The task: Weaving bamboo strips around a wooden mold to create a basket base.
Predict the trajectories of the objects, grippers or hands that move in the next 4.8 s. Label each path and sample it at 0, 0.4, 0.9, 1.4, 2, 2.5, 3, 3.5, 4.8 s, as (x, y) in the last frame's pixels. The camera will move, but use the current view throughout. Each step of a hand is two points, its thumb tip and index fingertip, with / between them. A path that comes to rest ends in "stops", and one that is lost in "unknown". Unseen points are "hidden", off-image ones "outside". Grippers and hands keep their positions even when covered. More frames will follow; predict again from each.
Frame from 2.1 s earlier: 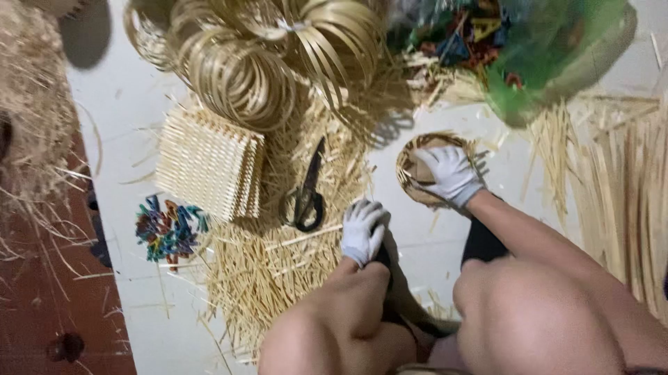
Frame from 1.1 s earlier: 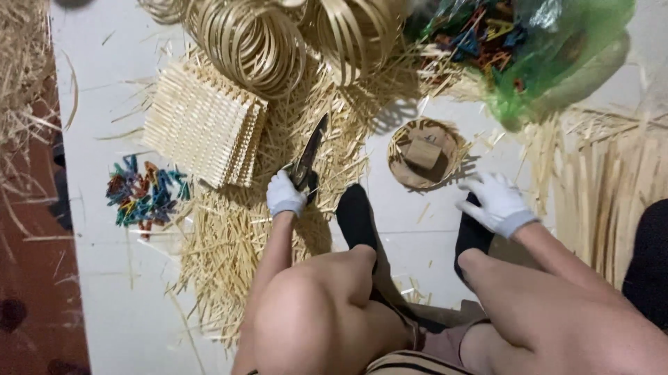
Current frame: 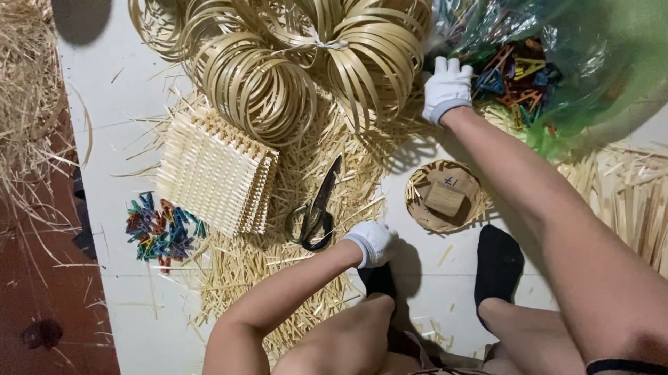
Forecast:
bunch of short bamboo scraps: hidden (448, 96) (455, 103) (390, 182) (373, 186) (375, 167) (382, 182) (392, 188) (382, 197)
left hand: (390, 255)/(392, 240) (392, 255)/(396, 237) (406, 241)/(404, 232) (383, 172)/(392, 172) (371, 176)/(381, 172) (386, 167)/(386, 154) (361, 164)/(372, 170) (381, 167)/(388, 165) (368, 182)/(377, 181)
right hand: (432, 105)/(436, 86) (431, 91)/(429, 89) (503, 89)/(494, 85) (426, 155)/(422, 163) (436, 62)/(437, 54) (399, 156)/(392, 156) (428, 83)/(432, 83) (475, 103)/(477, 100) (415, 127)/(428, 118)

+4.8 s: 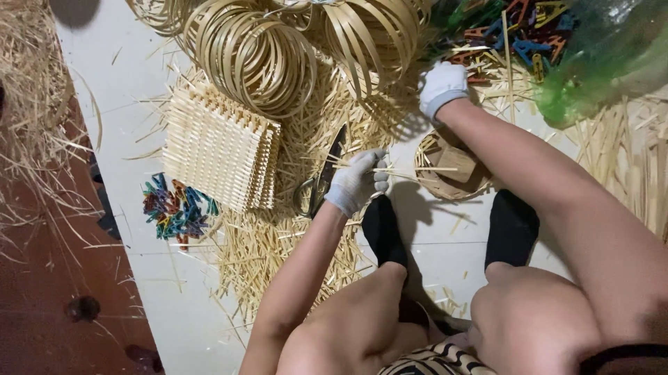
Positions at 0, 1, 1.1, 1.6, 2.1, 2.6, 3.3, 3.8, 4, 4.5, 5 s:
round wooden mold with block handle: (453, 166) (453, 166) (453, 166) (453, 166) (453, 166) (453, 166) (453, 166) (453, 166) (453, 166) (453, 166) (439, 156)
round woven bamboo basket base: (453, 170) (453, 170) (453, 170) (453, 170) (453, 170) (453, 170) (453, 170) (453, 170) (453, 170) (453, 170) (440, 159)
bunch of short bamboo scraps: (386, 170) (414, 157) (417, 154) (436, 129) (395, 127) (305, 198) (312, 174) (344, 176) (259, 220) (243, 243) hidden
left hand: (372, 154)/(381, 153) (400, 139)/(409, 136) (407, 136)/(417, 131) (423, 113)/(431, 104) (373, 127)/(382, 114) (310, 206)/(318, 200) (316, 162)/(326, 151) (344, 159)/(355, 171) (265, 199)/(272, 211) (251, 240)/(208, 241) (312, 196)/(303, 184)
right hand: (421, 95)/(435, 85) (506, 87)/(504, 73) (512, 96)/(512, 91) (505, 133)/(503, 107) (458, 125)/(457, 104) (376, 167)/(371, 141) (533, 62)/(535, 53) (414, 204)/(410, 197) (438, 211)/(434, 208) (469, 201)/(463, 187) (491, 166)/(478, 159)

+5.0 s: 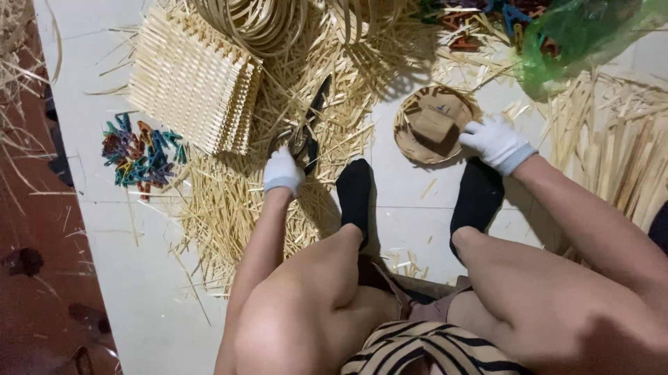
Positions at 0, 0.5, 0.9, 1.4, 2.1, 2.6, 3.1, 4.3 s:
round wooden mold with block handle: (433, 125) (477, 107) (534, 122) (542, 138) (491, 127) (489, 121) (476, 115) (488, 112)
round woven bamboo basket base: (434, 128) (472, 117) (531, 135) (546, 153) (498, 136) (494, 129) (486, 123) (502, 121)
black scissors: (306, 133) (326, 165) (443, 188) (498, 186) (463, 173) (436, 174) (423, 166) (430, 172)
left hand: (299, 169)/(290, 157) (311, 181)/(307, 198) (375, 224)/(364, 204) (412, 198)/(405, 185) (408, 186)/(399, 173) (402, 189)/(392, 184) (391, 188)/(385, 178) (401, 191)/(391, 188)
right hand: (476, 146)/(464, 139) (471, 140)/(483, 114) (489, 144)/(492, 121) (484, 162)/(473, 138) (470, 147)/(478, 102) (472, 147)/(479, 106) (468, 145)/(471, 101) (477, 141)/(490, 99)

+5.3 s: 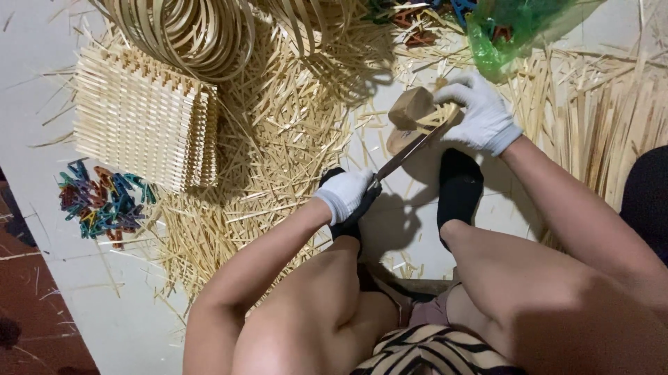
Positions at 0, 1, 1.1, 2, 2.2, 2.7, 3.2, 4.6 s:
round woven bamboo basket base: (430, 129) (421, 119) (422, 120) (425, 121) (421, 129) (437, 127) stops
black scissors: (382, 174) (383, 158) (384, 159) (385, 173) (383, 170) (387, 171) (395, 166) (404, 160)
left hand: (378, 187)/(368, 182) (369, 176)/(359, 162) (372, 176)/(363, 163) (359, 197)/(354, 195) (364, 190)/(357, 180) (359, 186)/(352, 195) (369, 175)/(370, 195) (373, 189)/(362, 184)
right hand: (440, 136)/(435, 100) (425, 130)/(427, 99) (428, 127)/(429, 96) (426, 136)/(442, 78) (427, 142)/(433, 109) (435, 140)/(435, 105) (435, 139)/(441, 108) (429, 146)/(437, 112)

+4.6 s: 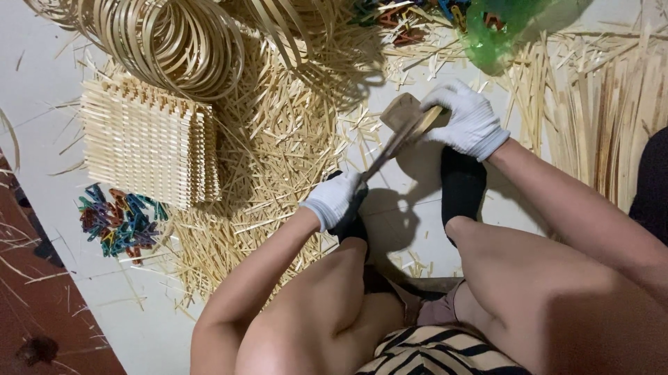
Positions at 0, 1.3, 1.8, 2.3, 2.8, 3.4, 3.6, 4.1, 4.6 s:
round wooden mold with block handle: (410, 119) (435, 122) (404, 151) (402, 155) (402, 154) (278, 129) (275, 139) stops
round woven bamboo basket base: (423, 126) (436, 128) (406, 158) (403, 162) (402, 160) (401, 165) (401, 166) (404, 170) (397, 169)
black scissors: (372, 170) (278, 182) stops
left hand: (367, 192)/(357, 187) (351, 109)/(353, 95) (377, 128)/(378, 127) (376, 125)/(384, 129) (400, 175)/(427, 155) (301, 119)/(272, 104) (326, 134)/(329, 119) (375, 147)/(372, 147) (375, 141)/(372, 141)
right hand: (419, 144)/(424, 110) (469, 126)/(472, 94) (427, 122)/(422, 129) (423, 121)/(418, 128) (419, 125)/(418, 123) (426, 139)/(427, 135) (426, 136)/(427, 134) (415, 135)/(414, 132) (403, 132)/(403, 131)

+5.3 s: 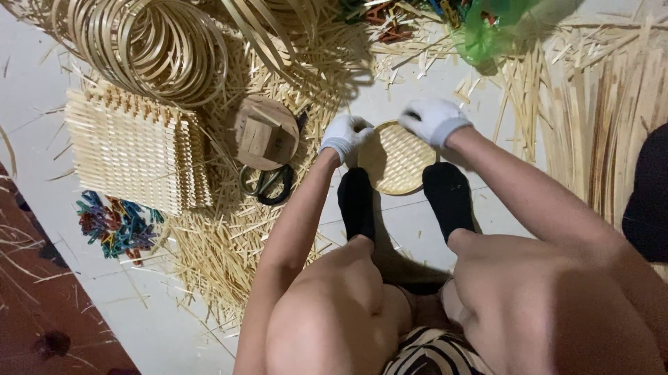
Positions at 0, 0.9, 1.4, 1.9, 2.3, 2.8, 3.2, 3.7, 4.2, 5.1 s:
round woven bamboo basket base: (397, 158) (393, 155) (393, 154) (393, 150) (396, 137) (396, 155) (397, 153) (401, 156) stops
long thin bamboo strip: hidden hidden hidden hidden (588, 161) (521, 114) (466, 99) (465, 97) (457, 127) (455, 144)
left hand: (372, 131)/(370, 130) (373, 124)/(367, 123) (362, 132)/(361, 132) (365, 137)/(359, 130) (365, 125)/(361, 117) (364, 132)/(364, 124) (364, 140)/(363, 132) (367, 140)/(368, 130) stops
right hand: (405, 120)/(413, 117) (393, 122)/(398, 117) (392, 117)/(395, 116) (420, 113)/(423, 100) (577, 160)/(586, 159) (469, 106)/(461, 98) (414, 118)/(411, 110) (410, 119)/(405, 113) (402, 125)/(405, 115) (446, 21)/outside

